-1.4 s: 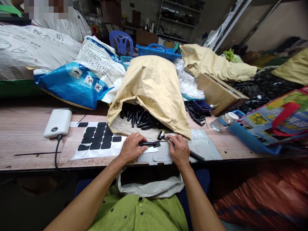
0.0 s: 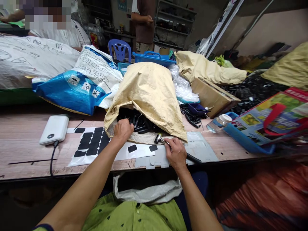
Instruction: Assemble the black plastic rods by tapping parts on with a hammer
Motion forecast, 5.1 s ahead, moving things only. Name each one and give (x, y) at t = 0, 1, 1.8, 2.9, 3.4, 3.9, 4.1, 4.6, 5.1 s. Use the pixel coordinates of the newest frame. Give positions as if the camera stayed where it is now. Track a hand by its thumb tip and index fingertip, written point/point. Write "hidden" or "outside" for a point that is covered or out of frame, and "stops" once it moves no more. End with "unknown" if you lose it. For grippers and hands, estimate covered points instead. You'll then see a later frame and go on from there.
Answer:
small hammer with black handle: (167, 143) (166, 142) (155, 150) (168, 143) stops
black plastic rod: hidden (144, 147) (142, 147) (144, 148) (144, 147) (153, 180) hidden hidden hidden
left hand: (132, 124)/(129, 125) (145, 149)/(144, 146) (144, 148)/(145, 147) (143, 151)/(143, 147) (144, 150)/(143, 147) (151, 181)/(149, 181) (141, 183)/(140, 184) (151, 149)/(153, 148) (148, 135)/(149, 132)
right hand: (167, 144)/(165, 139) (167, 143)/(165, 139) (158, 151)/(151, 144) (169, 144)/(166, 140) stops

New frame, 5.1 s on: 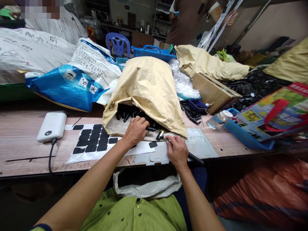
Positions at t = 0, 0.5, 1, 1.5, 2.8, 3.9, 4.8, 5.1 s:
small hammer with black handle: (168, 140) (168, 140) (160, 141) (153, 144) (166, 140) stops
black plastic rod: (150, 129) (143, 144) (142, 143) (141, 143) (142, 143) (142, 143) hidden hidden
left hand: (147, 132)/(148, 128) (144, 146)/(143, 142) (143, 146)/(143, 142) (143, 145)/(143, 142) (143, 145)/(143, 143) (144, 145)/(143, 143) (144, 180)/(143, 179) (150, 172)/(149, 167)
right hand: (168, 140)/(166, 136) (168, 141)/(166, 136) (161, 142)/(157, 136) (156, 144)/(149, 139) (167, 141)/(165, 136) stops

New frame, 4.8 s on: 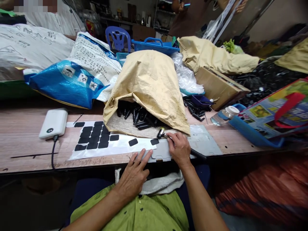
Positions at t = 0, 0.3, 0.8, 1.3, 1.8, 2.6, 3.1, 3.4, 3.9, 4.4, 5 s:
small hammer with black handle: (169, 138) (169, 138) (169, 137) (169, 138) (166, 135) (158, 136) (167, 136) stops
black plastic rod: hidden hidden (144, 127) (145, 136) (145, 138) (143, 138) (144, 139) (143, 139) (144, 139) (144, 138) (143, 142)
left hand: (146, 177)/(145, 175) (151, 169)/(151, 164) (144, 130)/(143, 127) (145, 139)/(144, 135) (144, 141)/(145, 138) (144, 140)/(145, 138) (142, 142)/(143, 138) (141, 142)/(143, 138) (144, 142)/(143, 139) (145, 141)/(143, 140) (145, 144)/(143, 143)
right hand: (169, 138)/(167, 134) (169, 138)/(167, 134) (169, 138)/(167, 134) (169, 138)/(167, 134) (167, 137)/(163, 131) (160, 139)/(154, 133) (168, 137)/(165, 133) stops

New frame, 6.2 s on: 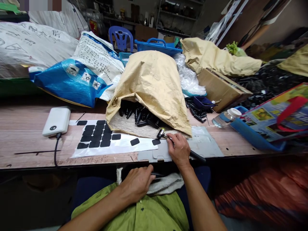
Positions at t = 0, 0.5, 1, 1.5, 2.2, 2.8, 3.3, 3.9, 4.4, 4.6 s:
small hammer with black handle: (168, 138) (168, 138) (169, 138) (169, 138) (168, 138) (156, 140) (157, 142) (168, 136) stops
black plastic rod: hidden hidden hidden (152, 128) (145, 138) (144, 138) (142, 138) (145, 139) stops
white woven sack: (159, 185) (156, 188) (150, 185) stops
left hand: (154, 176)/(152, 175) (147, 182)/(146, 181) (154, 147)/(154, 146) (150, 132)/(149, 128) (144, 141)/(144, 137) stops
right hand: (169, 138)/(167, 134) (169, 139)/(167, 134) (169, 138)/(168, 134) (169, 138)/(168, 135) (169, 138)/(168, 134) (156, 141)/(151, 135) (160, 142)/(154, 136) (168, 137)/(166, 133) stops

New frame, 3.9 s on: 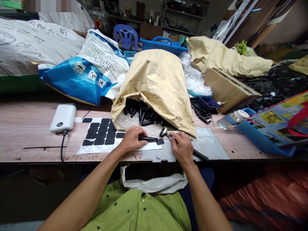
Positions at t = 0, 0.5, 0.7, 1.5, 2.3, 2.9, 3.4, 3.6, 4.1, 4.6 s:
black plastic rod: (148, 139) (148, 139) (148, 139) (148, 139) (158, 178) hidden hidden hidden hidden hidden
black plastic rod: hidden hidden hidden hidden hidden hidden hidden hidden (147, 122) (150, 137)
white woven sack: (154, 184) (154, 184) (154, 184) (154, 184) (154, 184) (161, 188) (166, 189) (166, 188) (154, 189) (154, 189)
left hand: (146, 141)/(146, 138) (147, 142)/(146, 138) (148, 142)/(146, 138) (147, 142)/(146, 138) (154, 178)/(151, 180) (153, 182)/(150, 184) (157, 195)/(150, 200) (159, 195)/(153, 200) (147, 124)/(146, 121) (149, 139)/(148, 137)

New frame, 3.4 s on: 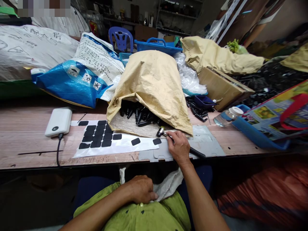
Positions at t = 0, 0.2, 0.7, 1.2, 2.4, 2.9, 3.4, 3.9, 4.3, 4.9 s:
small hammer with black handle: (168, 136) (169, 136) (168, 137) (169, 136) (157, 139) (166, 134) stops
black plastic rod: hidden hidden (143, 122) (147, 137) (145, 137) (147, 139) (147, 139) (146, 138) (160, 165) hidden
white woven sack: (164, 188) (164, 187) (152, 189) (152, 189) (152, 189) (152, 189) (152, 189) (152, 189) (152, 189) (155, 190)
left hand: (156, 195)/(149, 200) (157, 194)/(151, 200) (144, 124)/(143, 121) (146, 139)/(145, 137) (146, 140)/(146, 137) (145, 141)/(145, 137) (144, 142)/(145, 137) (145, 140)/(144, 137) (154, 165)/(154, 165) (143, 183)/(143, 181)
right hand: (169, 137)/(167, 133) (169, 137)/(167, 133) (169, 137)/(167, 133) (169, 137)/(167, 133) (158, 139)/(153, 134) (166, 134)/(163, 130) (166, 136)/(164, 132) stops

